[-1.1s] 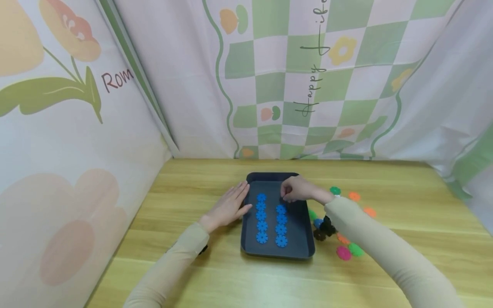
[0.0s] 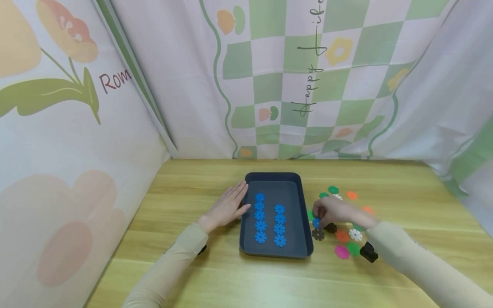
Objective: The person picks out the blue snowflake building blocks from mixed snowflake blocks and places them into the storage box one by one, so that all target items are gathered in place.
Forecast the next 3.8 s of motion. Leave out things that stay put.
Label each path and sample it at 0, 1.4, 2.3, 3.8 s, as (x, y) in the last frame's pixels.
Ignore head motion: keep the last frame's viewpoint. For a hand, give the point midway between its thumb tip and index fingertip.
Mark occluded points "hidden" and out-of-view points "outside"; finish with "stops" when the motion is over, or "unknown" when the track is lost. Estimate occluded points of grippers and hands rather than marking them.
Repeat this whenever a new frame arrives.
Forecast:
blue snowflake block: (317, 222) (319, 221) (280, 195) (279, 200)
right hand: (327, 223) (329, 215) (292, 190) (290, 193)

